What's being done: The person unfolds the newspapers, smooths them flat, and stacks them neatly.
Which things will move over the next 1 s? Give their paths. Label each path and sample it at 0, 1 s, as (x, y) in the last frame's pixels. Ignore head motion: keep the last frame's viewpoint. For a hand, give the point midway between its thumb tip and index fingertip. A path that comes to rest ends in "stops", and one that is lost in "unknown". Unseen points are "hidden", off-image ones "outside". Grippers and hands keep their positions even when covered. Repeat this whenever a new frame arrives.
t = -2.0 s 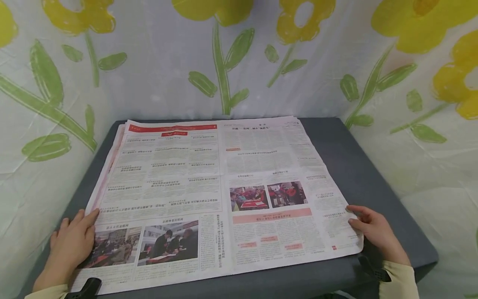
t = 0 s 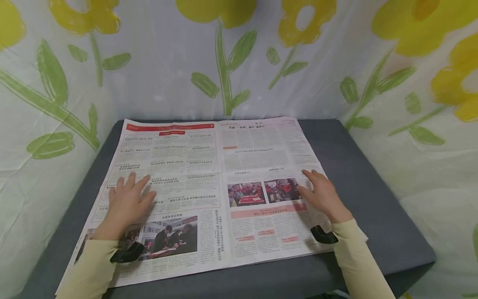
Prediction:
left hand: (148, 185) (137, 177)
right hand: (297, 179) (305, 171)

